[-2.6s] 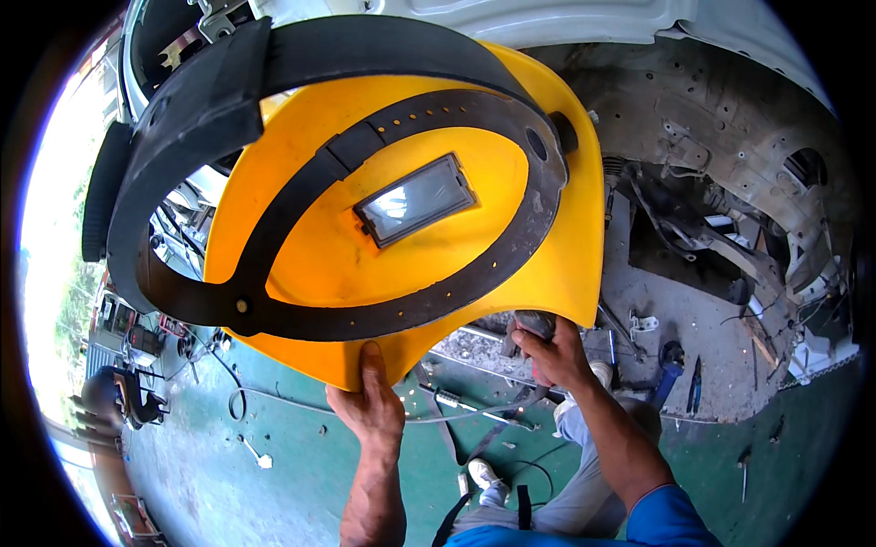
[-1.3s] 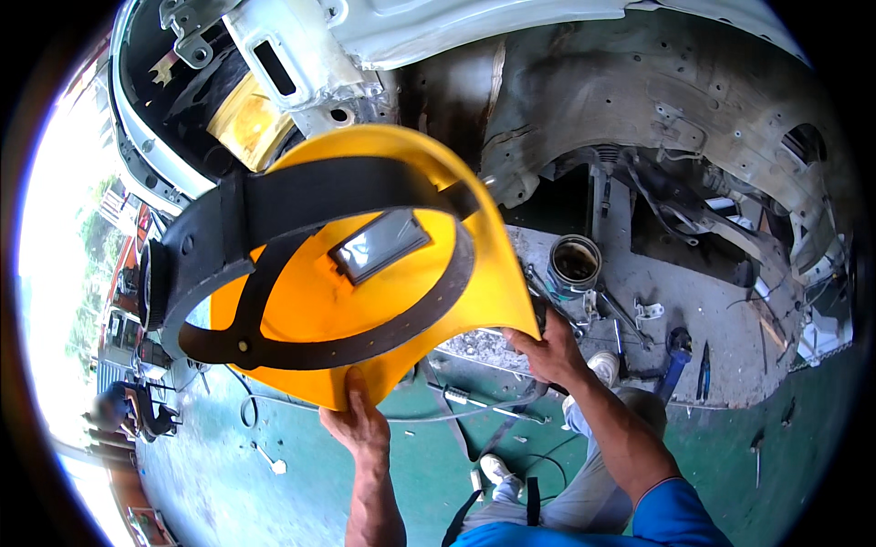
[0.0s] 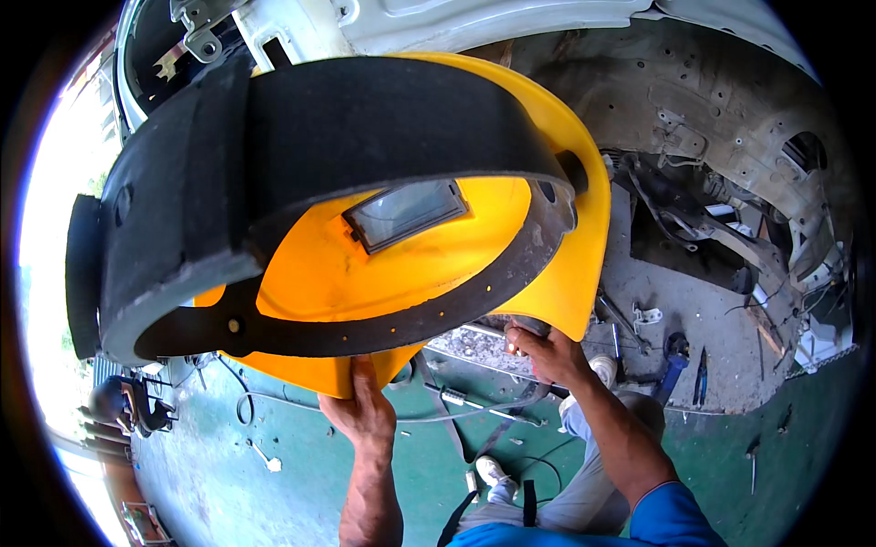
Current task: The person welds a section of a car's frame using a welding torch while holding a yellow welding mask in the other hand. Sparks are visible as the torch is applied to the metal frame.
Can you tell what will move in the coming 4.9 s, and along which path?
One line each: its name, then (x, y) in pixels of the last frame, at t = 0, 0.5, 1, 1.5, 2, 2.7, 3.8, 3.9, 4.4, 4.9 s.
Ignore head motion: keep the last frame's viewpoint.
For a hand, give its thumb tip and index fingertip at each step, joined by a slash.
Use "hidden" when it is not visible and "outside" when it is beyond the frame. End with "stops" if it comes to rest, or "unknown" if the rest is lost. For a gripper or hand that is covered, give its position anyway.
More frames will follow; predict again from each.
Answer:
yellow welding mask: (404, 260) (403, 258) (402, 256) (399, 255) (324, 326) (336, 306) (393, 264) (389, 261) (384, 261) (313, 313)
welding torch: (531, 325) (528, 325) (528, 324) (528, 325) (518, 286) (511, 283) (528, 332) (527, 332) (524, 332) (513, 283)
left hand: (358, 352)/(356, 343) (357, 352)/(355, 343) (357, 351)/(355, 342) (357, 352)/(354, 342) (329, 397)/(324, 385) (332, 387)/(326, 378) (347, 358)/(342, 347) (347, 357)/(343, 347) (345, 358)/(341, 349) (317, 387)/(312, 377)

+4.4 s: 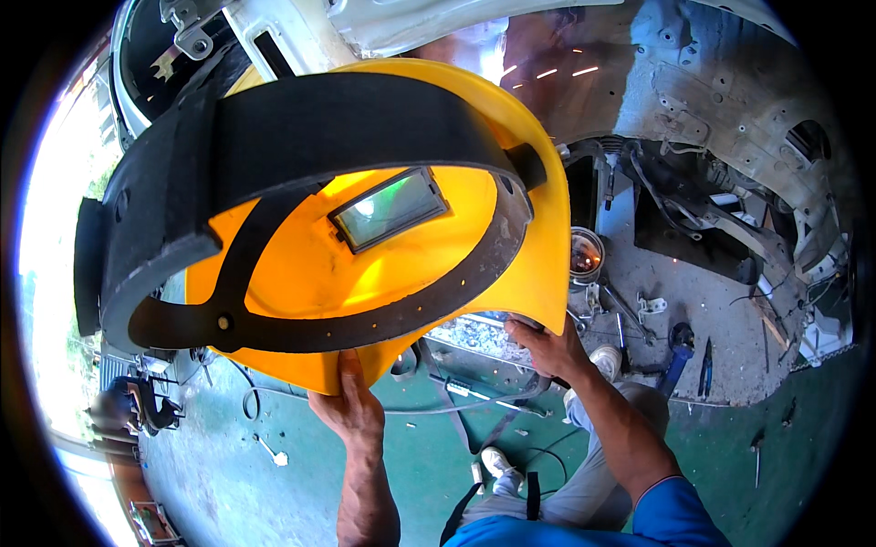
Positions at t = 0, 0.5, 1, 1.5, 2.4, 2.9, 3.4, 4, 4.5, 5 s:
yellow welding mask: (383, 252) (314, 306) (317, 301) (354, 275) (337, 290) (390, 257) stops
welding torch: (527, 321) (515, 272) (512, 271) (517, 277) (512, 272) (525, 322) stops
left hand: (345, 350)/(342, 341) (319, 380)/(314, 370) (319, 379)/(314, 369) (332, 364)/(329, 356) (328, 370)/(325, 363) (346, 349)/(340, 341) (348, 347)/(344, 340) stops

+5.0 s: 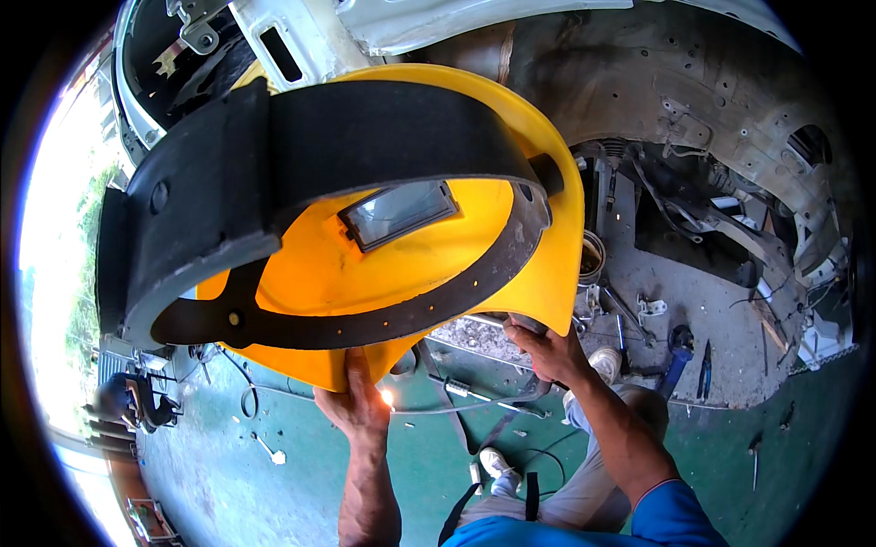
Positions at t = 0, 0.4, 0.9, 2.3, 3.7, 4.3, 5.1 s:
yellow welding mask: (393, 253) (394, 252) (395, 254) (387, 256) (322, 342) (333, 309) (401, 258)
welding torch: (527, 323) (527, 322) (527, 324) (527, 326) (513, 275) (512, 274) (526, 323)
left hand: (354, 347)/(350, 336) (354, 346)/(349, 337) (355, 348)/(350, 337) (351, 352)/(345, 342) (328, 406)/(325, 394) (331, 384)/(328, 376) (358, 342)/(355, 337)

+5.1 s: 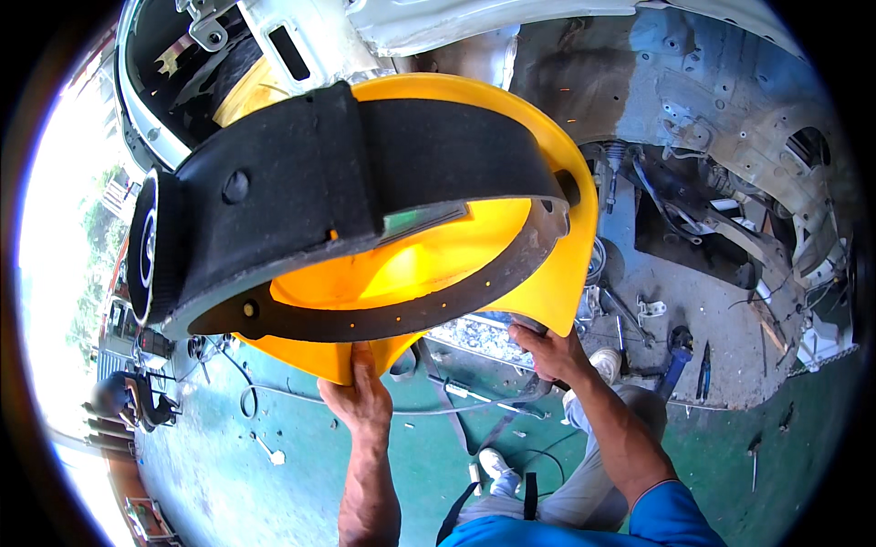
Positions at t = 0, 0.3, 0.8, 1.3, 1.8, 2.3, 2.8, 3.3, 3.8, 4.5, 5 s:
yellow welding mask: (404, 257) (403, 259) (326, 302) (322, 307) (345, 290) (375, 268) (396, 251) (337, 288) (323, 308) (365, 266) (321, 291)
welding torch: (527, 323) (528, 323) (525, 264) (522, 262) (522, 263) (542, 298) (534, 281) (526, 264) (521, 264) (531, 284) (525, 265)
left hand: (360, 340)/(358, 335) (359, 341)/(356, 334) (323, 375)/(317, 366) (323, 380)/(314, 369) (335, 367)/(330, 358) (346, 353)/(343, 347) (353, 337)/(348, 328) (332, 365)/(323, 354) (323, 378)/(315, 367) (339, 352)/(335, 344) (322, 367)/(315, 353)

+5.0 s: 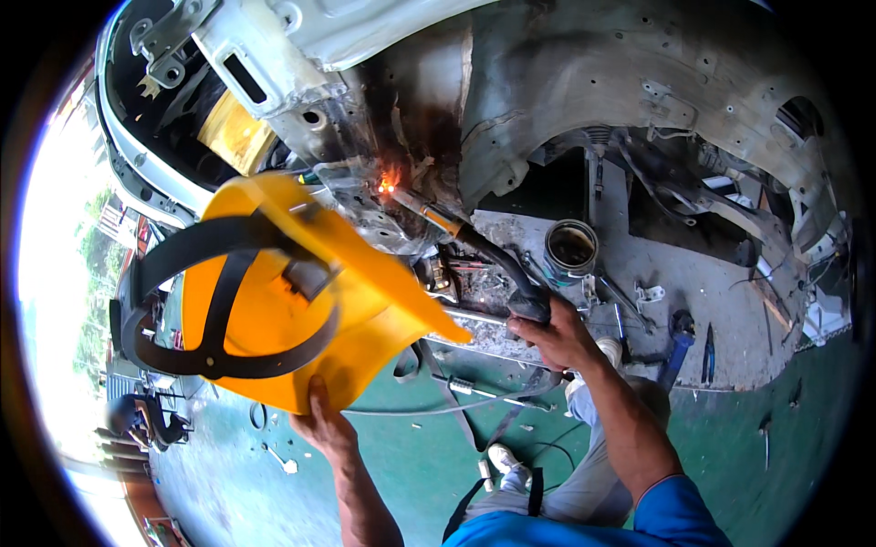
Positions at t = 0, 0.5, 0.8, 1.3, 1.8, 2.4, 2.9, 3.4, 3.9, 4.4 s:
yellow welding mask: (307, 305) (303, 341) (297, 340) (302, 329) (320, 302) (369, 267) (306, 311) (301, 319) (344, 288) (371, 271)
left hand: (312, 379)/(306, 366) (332, 402)/(323, 381) (322, 402)/(317, 387) (322, 395)/(322, 386) (326, 382)/(322, 374) (338, 363)/(328, 351) (323, 386)/(319, 378) (318, 391)/(315, 382) (334, 377)/(328, 370) (344, 362)/(338, 354)

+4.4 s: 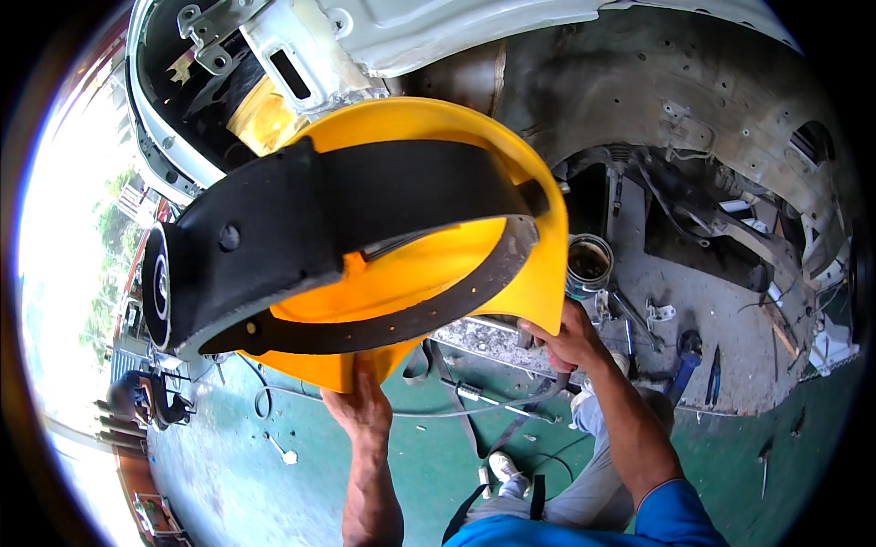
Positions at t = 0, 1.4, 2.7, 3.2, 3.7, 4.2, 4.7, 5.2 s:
yellow welding mask: (394, 267) hidden (318, 309) (320, 307) (330, 298) (402, 261) (408, 259) (415, 258)

